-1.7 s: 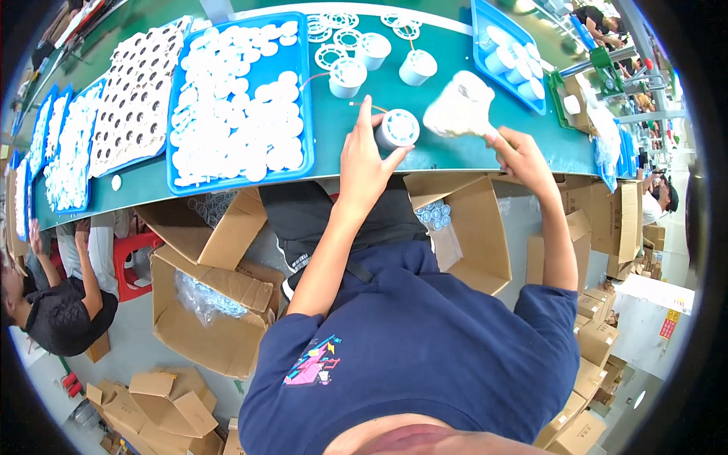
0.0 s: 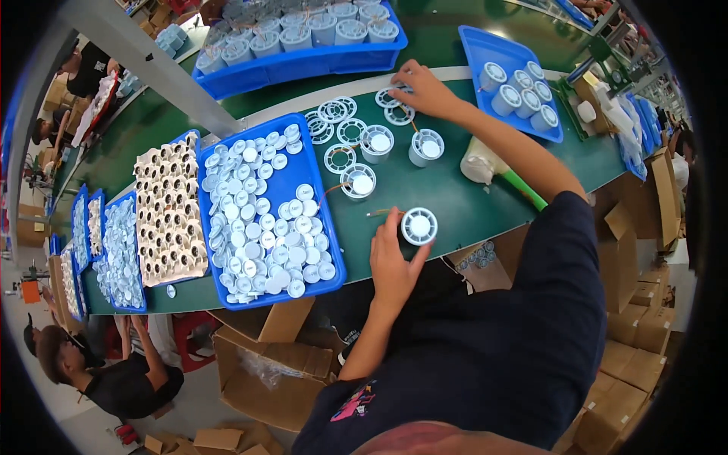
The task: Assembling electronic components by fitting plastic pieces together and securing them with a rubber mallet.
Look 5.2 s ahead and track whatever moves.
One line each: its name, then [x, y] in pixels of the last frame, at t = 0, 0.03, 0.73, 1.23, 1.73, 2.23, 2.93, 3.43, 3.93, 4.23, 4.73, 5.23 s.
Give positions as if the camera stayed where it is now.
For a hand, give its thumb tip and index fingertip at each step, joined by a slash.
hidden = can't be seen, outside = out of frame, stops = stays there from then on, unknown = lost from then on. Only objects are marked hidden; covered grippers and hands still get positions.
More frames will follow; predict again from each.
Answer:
pale blue cylindrical housing with wire: [417, 227] [418, 228] [425, 237] [427, 246] [420, 241] [486, 219] [522, 105] [522, 120] stops
pale blue cylindrical housing with wire: [358, 182] [358, 182] [358, 182] [358, 182] [358, 182] [358, 182] [371, 178] [398, 200] [399, 205] [398, 204] [400, 206] [405, 207]
pale blue slotted plastic ring: [399, 113] [399, 113] [399, 113] [399, 113] [399, 113] [399, 113] [399, 113] [399, 113] [430, 90] [460, 160] [448, 192] [403, 197]
left hand: [427, 242]/[393, 207] [425, 241]/[391, 207] [427, 233]/[389, 197] [425, 229]/[405, 202] [428, 233]/[400, 203] [412, 223]/[377, 200] [387, 189]/[353, 165] [410, 211]/[385, 181] [413, 219]/[387, 187] [410, 217]/[384, 188] [417, 220]/[386, 188] [410, 218]/[388, 189]
right hand: [391, 96]/[394, 84] [391, 98]/[395, 87] [418, 105]/[412, 93] [441, 122]/[431, 109] [439, 153]/[437, 138] [491, 208]/[482, 163] [514, 103]/[523, 84] [428, 118]/[415, 105] [434, 95]/[439, 89] [469, 151]/[462, 144] [450, 213]/[457, 187] [398, 222]/[414, 190]

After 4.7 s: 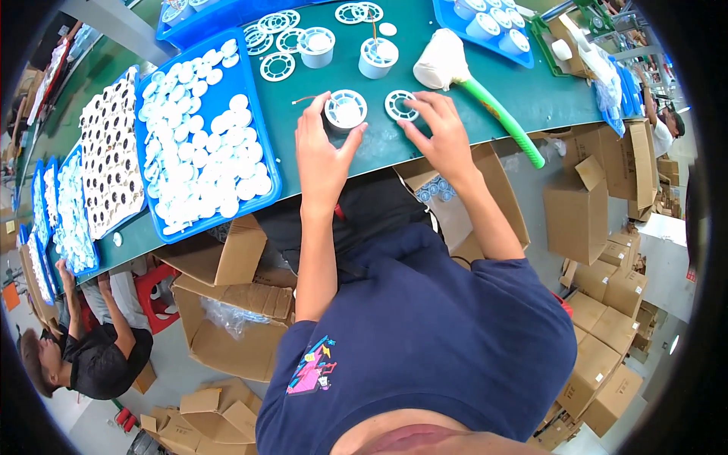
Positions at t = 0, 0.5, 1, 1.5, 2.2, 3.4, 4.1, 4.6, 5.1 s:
white mallet with green handle: [462, 78] [462, 78] [462, 78] [462, 78] [411, 85] [353, 110] [421, 101] [444, 91] [444, 91]
pale blue cylindrical housing with wire: [345, 113] [349, 113] [345, 113] [346, 112] [346, 109] hidden [347, 110] [331, 102] [419, 56]
pale blue slotted plastic ring: [402, 106] [347, 108] [344, 109] [345, 108] [345, 106] hidden [348, 107] [331, 99] [423, 51]
left hand: [365, 129]/[328, 95] [357, 128]/[331, 96] [353, 130]/[327, 98] [365, 125]/[323, 93] [365, 126]/[331, 92] [363, 129]/[336, 95] [363, 127]/[315, 84] [347, 120]/[304, 89] [330, 120]/[305, 92]
right hand: [403, 125]/[411, 97] [342, 129]/[359, 94] [343, 132]/[353, 94] [405, 93]/[426, 66] [451, 106]/[458, 122] [401, 123]/[420, 93] [440, 136]/[445, 132] [452, 91]/[455, 66] [406, 70]/[418, 37]

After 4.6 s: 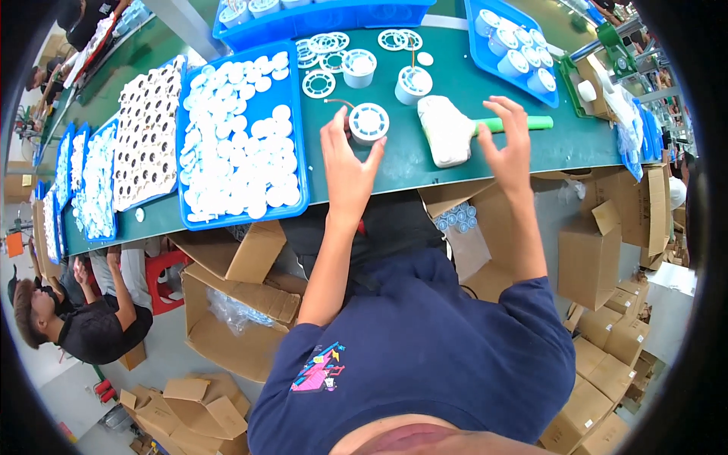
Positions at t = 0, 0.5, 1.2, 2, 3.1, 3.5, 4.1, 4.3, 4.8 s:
pale blue cylindrical housing with wire: [367, 124] [453, 90] [492, 51] stops
pale blue cylindrical housing with wire: [358, 67] [358, 67] [359, 70] [368, 128] [353, 130] stops
pale blue slotted plastic ring: [367, 121] [456, 87] [494, 47] stops
pale blue slotted plastic ring: [392, 40] [392, 40] [392, 40] [413, 111] [360, 123] stops
left hand: [380, 143]/[344, 108] [364, 141]/[345, 111] [371, 80]/[342, 57] [386, 147]/[354, 111] [372, 142]/[337, 119] [371, 145]/[339, 119] [381, 141]/[336, 110] [378, 141]/[343, 113] [379, 141]/[344, 114]
right hand: [480, 127]/[486, 104] [440, 103]/[454, 73] [456, 56]/[450, 39] [421, 106]/[411, 95] [355, 144]/[363, 105] [357, 148]/[356, 114] [394, 131]/[390, 91] [475, 126]/[465, 102] [462, 143]/[461, 114]

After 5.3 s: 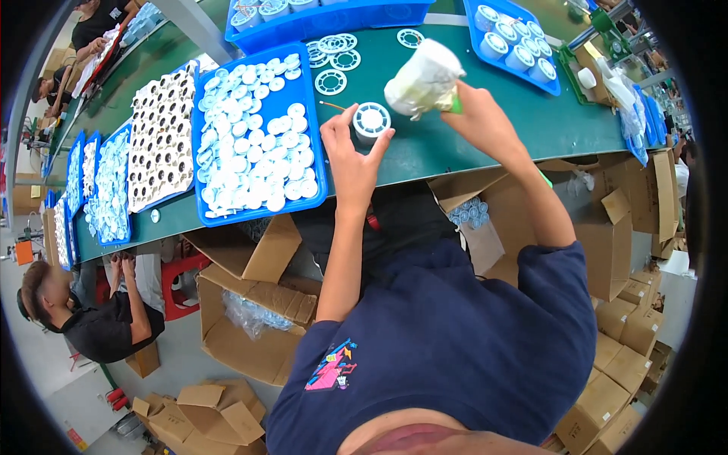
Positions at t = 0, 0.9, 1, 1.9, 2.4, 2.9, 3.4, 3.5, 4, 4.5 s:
white mallet with green handle: [432, 83] [433, 68] [424, 88] [417, 81] [420, 42] [455, 122] [461, 108] stops
pale blue cylindrical housing with wire: [371, 123] [371, 123] [375, 126] [369, 127] [376, 126] [361, 115] [370, 122] [373, 122] [490, 14] [494, 34]
pale blue slotted plastic ring: [371, 119] [372, 119] [375, 123] [370, 124] [377, 122] [362, 111] [372, 118] [374, 118] [498, 19] [496, 31]
left hand: [391, 136]/[355, 109] [379, 132]/[344, 102] [379, 130]/[342, 101] [387, 138]/[342, 103] [384, 140]/[341, 102] [376, 130]/[335, 106] [377, 141]/[351, 117] [377, 143]/[352, 118] [382, 138]/[361, 121] [385, 138]/[368, 123]
right hand: [442, 117]/[448, 98] [445, 98]/[450, 77] [439, 115]/[443, 95] [435, 107]/[433, 85] [432, 76]/[428, 54] [466, 134]/[457, 115] [381, 134]/[382, 92] [363, 145]/[359, 98] [478, 26]/[494, 2] [483, 33]/[486, 18]

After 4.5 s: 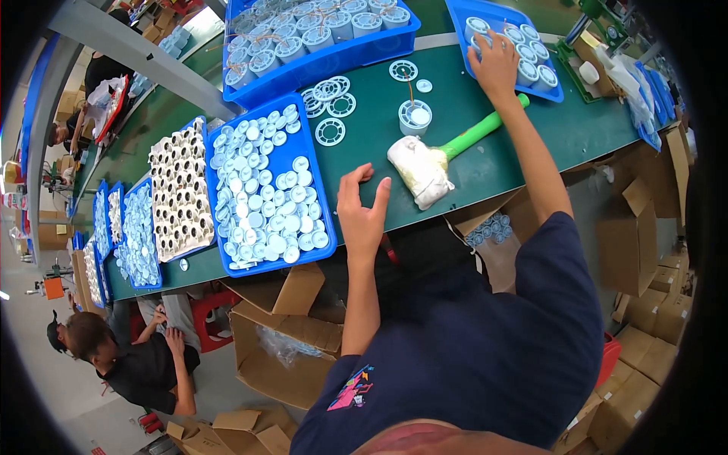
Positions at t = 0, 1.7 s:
pale blue cylindrical housing with wire: [414, 118] [367, 164]
pale blue slotted plastic ring: [403, 71] [402, 90]
left hand: [388, 181]/[370, 168] [381, 180]/[346, 161]
right hand: [475, 48]/[475, 30] [401, 78]/[395, 76]

